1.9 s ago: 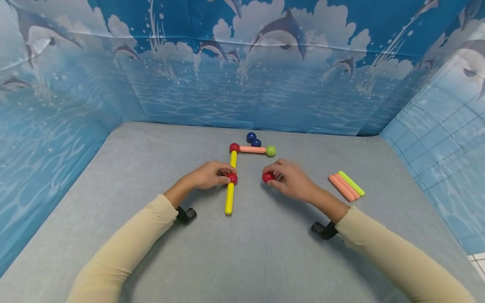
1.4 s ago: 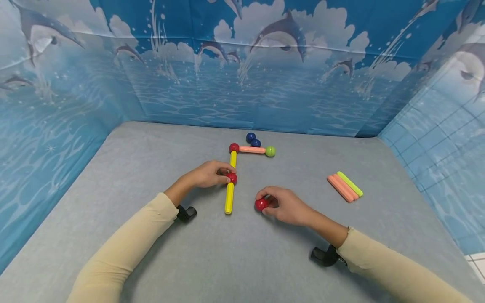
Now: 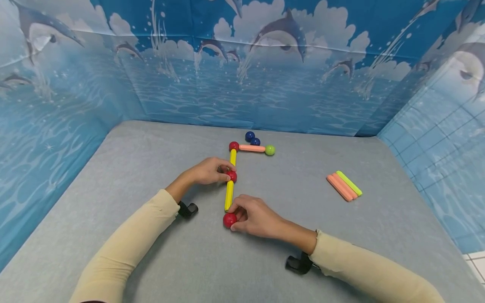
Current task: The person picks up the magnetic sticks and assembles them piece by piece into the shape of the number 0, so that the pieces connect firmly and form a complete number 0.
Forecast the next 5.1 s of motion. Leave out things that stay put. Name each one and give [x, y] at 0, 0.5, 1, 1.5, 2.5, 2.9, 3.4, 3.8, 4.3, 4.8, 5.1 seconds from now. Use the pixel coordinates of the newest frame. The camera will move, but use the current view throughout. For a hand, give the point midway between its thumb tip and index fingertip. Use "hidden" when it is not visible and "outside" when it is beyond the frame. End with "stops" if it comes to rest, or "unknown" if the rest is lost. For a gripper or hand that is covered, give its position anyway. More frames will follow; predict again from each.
salmon pink magnetic stick: [339, 188] [339, 188] [339, 188] [339, 188] [333, 184] [333, 187] [318, 195] [297, 203] [267, 216] [256, 218] [253, 217]
left hand: [241, 175] [241, 175] [240, 174] [236, 173] [233, 216] [239, 217] stops
right hand: [238, 222] [236, 220] [234, 218] [253, 209] [344, 188] [341, 188] [324, 196] [302, 204] [270, 216] [258, 219] [255, 218]

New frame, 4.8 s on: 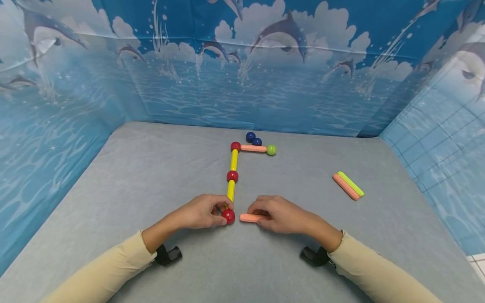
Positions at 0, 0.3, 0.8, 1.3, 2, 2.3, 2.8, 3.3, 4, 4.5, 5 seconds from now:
blue magnetic ball: [257, 142] [257, 142] [257, 142] [257, 142] [257, 142] [257, 141] [258, 141] [273, 132] [311, 166] [310, 189] [299, 207]
right hand: [259, 219] [256, 218] [254, 218] [271, 154] [268, 136] [265, 138] [265, 140] [278, 131] [317, 166] [316, 191] [305, 209]

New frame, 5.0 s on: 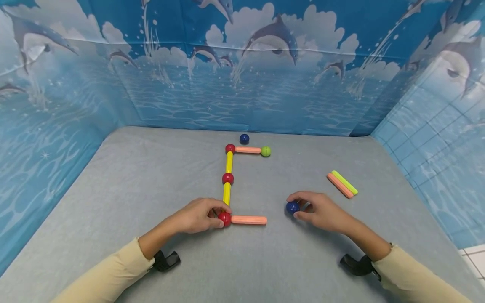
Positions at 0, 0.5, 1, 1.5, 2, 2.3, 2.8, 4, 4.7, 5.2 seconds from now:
blue magnetic ball: [293, 207] [285, 215] [274, 221] stops
salmon pink magnetic stick: [339, 186] [339, 186] [339, 186] [339, 186] [339, 186] [339, 186] [335, 185] [331, 193] [317, 191] [295, 191]
left hand: [235, 220] [235, 221] [235, 221] [236, 221] [232, 191] [233, 179] [236, 178] stops
right hand: [299, 209] [290, 217] [280, 222] [278, 224] [297, 206] [339, 182] [342, 186] [335, 188] [320, 182] [300, 182]

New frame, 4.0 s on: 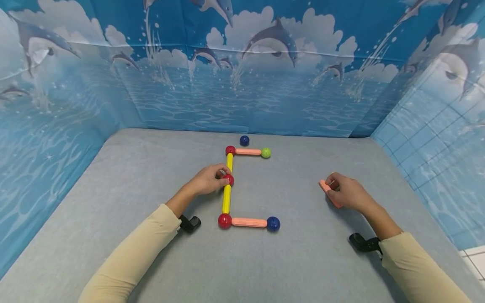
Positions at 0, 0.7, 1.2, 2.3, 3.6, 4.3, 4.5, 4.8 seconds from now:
salmon pink magnetic stick: [330, 194] [316, 191] [293, 190] [272, 198] stops
left hand: [237, 179] [237, 178] [237, 178] [237, 179] [255, 134] [252, 143] [252, 142] [254, 133]
right hand: [334, 189] [320, 183] [299, 182] [280, 190] stops

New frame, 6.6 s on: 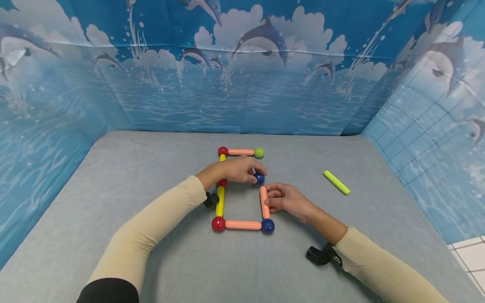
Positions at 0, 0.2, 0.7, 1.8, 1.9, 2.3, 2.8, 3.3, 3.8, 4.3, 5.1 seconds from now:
lime green magnetic stick: [336, 183] [336, 183] [336, 183] [336, 183] [336, 183] [336, 183] [336, 183] [336, 183] [336, 185] [336, 187] [307, 170]
left hand: [270, 179] [271, 181] [271, 184] [231, 180] stops
right hand: [272, 195] [272, 195] [271, 197] [272, 197] [272, 197] [274, 198] [301, 188] [342, 173] [339, 179] [340, 181] [312, 162]

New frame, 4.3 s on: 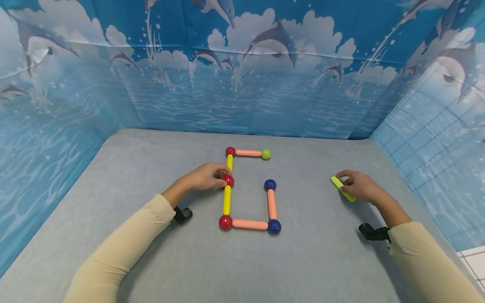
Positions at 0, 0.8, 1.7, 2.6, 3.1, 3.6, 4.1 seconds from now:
lime green magnetic stick: [343, 189] [315, 172] [275, 159] [268, 165] stops
right hand: [347, 184] [320, 164] [282, 152] [275, 158] stops

